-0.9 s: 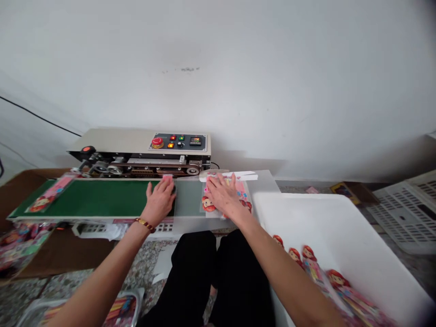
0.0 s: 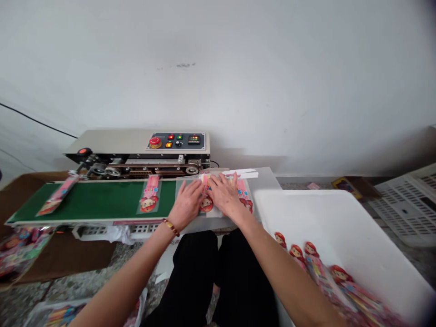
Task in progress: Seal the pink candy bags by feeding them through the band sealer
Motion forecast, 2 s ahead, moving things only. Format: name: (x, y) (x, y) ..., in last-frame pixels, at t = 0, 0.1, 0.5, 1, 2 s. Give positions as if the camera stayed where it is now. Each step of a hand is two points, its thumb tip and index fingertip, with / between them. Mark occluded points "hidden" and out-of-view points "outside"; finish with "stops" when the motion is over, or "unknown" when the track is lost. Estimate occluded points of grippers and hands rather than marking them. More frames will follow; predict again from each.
pink candy bag: (206, 195) (207, 194) (173, 194) (112, 194) hidden
pink candy bag: hidden (225, 197) (212, 196) (196, 193) (78, 194)
pink candy bag: hidden hidden hidden (233, 196) (166, 189)
left hand: (199, 196)/(202, 186) (208, 197)/(210, 185) (175, 195)/(178, 185) (196, 196)/(199, 185) (177, 193)/(180, 183)
right hand: (208, 188)/(207, 182) (216, 189)/(214, 183) (210, 192)/(209, 181) (232, 193)/(227, 184) (206, 190)/(204, 180)

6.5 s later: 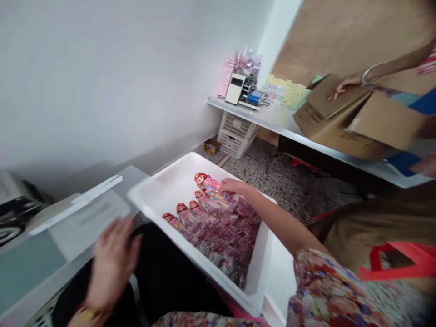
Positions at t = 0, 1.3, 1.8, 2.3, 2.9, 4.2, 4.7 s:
pink candy bag: (211, 187) (70, 217) (46, 234) (39, 244) outside hidden hidden
pink candy bag: hidden hidden (91, 221) (81, 229) (72, 233) outside outside
pink candy bag: hidden hidden hidden hidden hidden (34, 251) outside
pink candy bag: hidden hidden hidden hidden hidden (79, 224) (57, 239)
left hand: (154, 233)/(148, 212) (92, 212)/(60, 212) (72, 232)/(70, 220) (63, 241)/(60, 227) outside (45, 249)/(50, 233) (49, 248)/(54, 231)
right hand: (216, 193)/(218, 189) (94, 204)/(101, 197) (93, 204)/(91, 189) (87, 212)/(80, 212) (66, 230)/(59, 226) (86, 220)/(76, 218) (63, 227)/(50, 226)

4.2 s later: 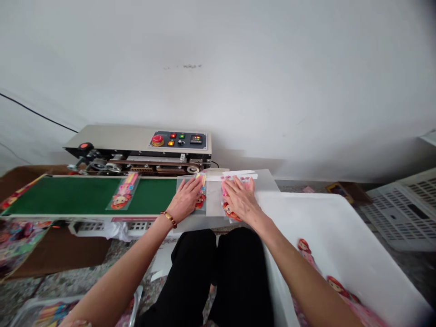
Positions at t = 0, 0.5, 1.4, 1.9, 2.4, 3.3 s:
pink candy bag: (200, 193) (147, 190) (147, 190) hidden hidden hidden
pink candy bag: (228, 198) (210, 194) (124, 191) (124, 191) hidden hidden
pink candy bag: hidden hidden (204, 193) (151, 190) (151, 190) hidden
pink candy bag: hidden hidden (234, 200) (210, 195) (173, 191) (74, 189)
pink candy bag: hidden hidden hidden hidden (219, 192) (162, 187)
left hand: (199, 193)/(204, 183) (203, 195)/(207, 184) (204, 195)/(210, 181) (199, 195)/(203, 184) (174, 192)/(178, 182) (177, 191)/(181, 183)
right hand: (225, 194)/(220, 185) (214, 188)/(208, 180) (230, 192)/(224, 184) (211, 185)/(205, 178) (213, 193)/(208, 185) (204, 187)/(203, 177)

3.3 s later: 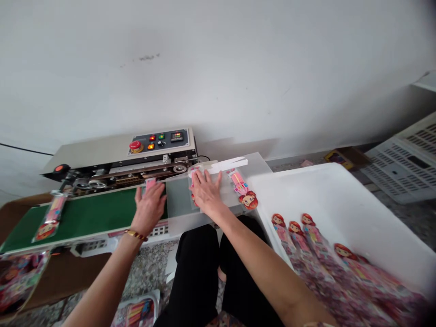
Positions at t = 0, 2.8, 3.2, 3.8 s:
pink candy bag: hidden hidden (350, 238) (299, 255)

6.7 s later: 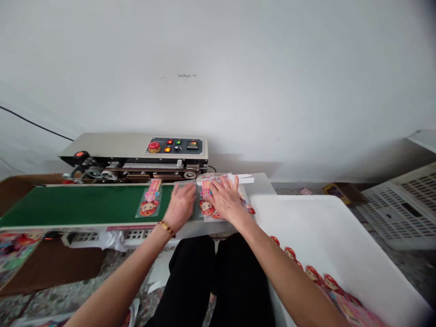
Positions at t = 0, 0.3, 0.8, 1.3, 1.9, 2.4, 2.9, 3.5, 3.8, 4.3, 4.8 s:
pink candy bag: (207, 199) (198, 198) (140, 197) (140, 197) hidden hidden hidden hidden hidden hidden hidden
pink candy bag: hidden (214, 200) (208, 199) (169, 197) (97, 198) (97, 198) hidden hidden hidden hidden hidden
pink candy bag: hidden hidden hidden (211, 199) (190, 198) (131, 198) (131, 198) hidden hidden hidden hidden
pink candy bag: hidden hidden hidden hidden (216, 197) (211, 198) (210, 200) (178, 197) (142, 198) stops
pink candy bag: hidden hidden hidden hidden hidden hidden hidden (217, 198) (206, 199) (171, 198) (108, 198)
pink candy bag: hidden hidden hidden hidden hidden hidden hidden hidden hidden (217, 197) (205, 197)
left hand: (190, 195)/(195, 187) (200, 198)/(202, 188) (207, 199)/(209, 188) (171, 196)/(176, 187) (190, 199)/(194, 185) (210, 198)/(214, 187) (210, 198)/(212, 189) (177, 196)/(181, 192) (201, 197)/(205, 189) (171, 197)/(174, 189) (207, 201)/(210, 191)
right hand: (207, 195)/(208, 187) (218, 194)/(215, 186) (213, 194)/(210, 186) (208, 193)/(205, 186) (219, 194)/(214, 186) (219, 190)/(209, 186) (210, 180)/(205, 181) (223, 198)/(218, 192) (211, 196)/(208, 192) (217, 196)/(212, 186) (230, 194)/(222, 185)

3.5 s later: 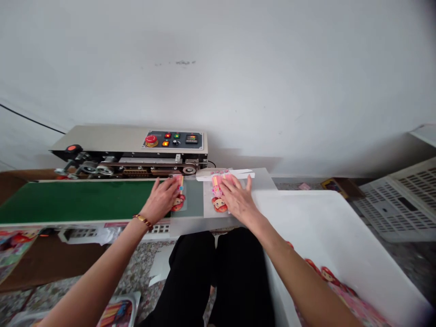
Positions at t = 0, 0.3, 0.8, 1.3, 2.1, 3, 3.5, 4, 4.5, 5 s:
pink candy bag: (178, 193) (141, 194) (141, 194) (141, 194) hidden hidden hidden hidden hidden hidden
pink candy bag: (219, 193) (207, 194) (171, 193) (104, 194) hidden hidden hidden hidden hidden hidden
pink candy bag: hidden hidden (218, 192) (206, 192) (130, 193) (130, 193) hidden hidden hidden hidden
pink candy bag: hidden hidden hidden (225, 192) (210, 193) (113, 193) (113, 193) hidden hidden hidden
pink candy bag: hidden hidden hidden hidden hidden (199, 191) (138, 192) (138, 192) hidden hidden
pink candy bag: hidden hidden hidden hidden (247, 195) (226, 192) (208, 190) stops
left hand: (176, 191)/(180, 187) (202, 193)/(206, 184) (170, 192)/(174, 185) (208, 197)/(211, 186) (206, 194)/(210, 183) (198, 194)/(202, 183) (205, 196)/(208, 184) (206, 196)/(209, 184) (209, 192)/(209, 182) (205, 192)/(207, 183)
right hand: (224, 193)/(219, 187) (212, 191)/(209, 187) (218, 191)/(213, 181) (231, 189)/(223, 180) (218, 188)/(210, 183) (225, 193)/(220, 185) (212, 186)/(204, 178) (210, 193)/(209, 194) (226, 196)/(221, 190) (226, 201)/(220, 200)

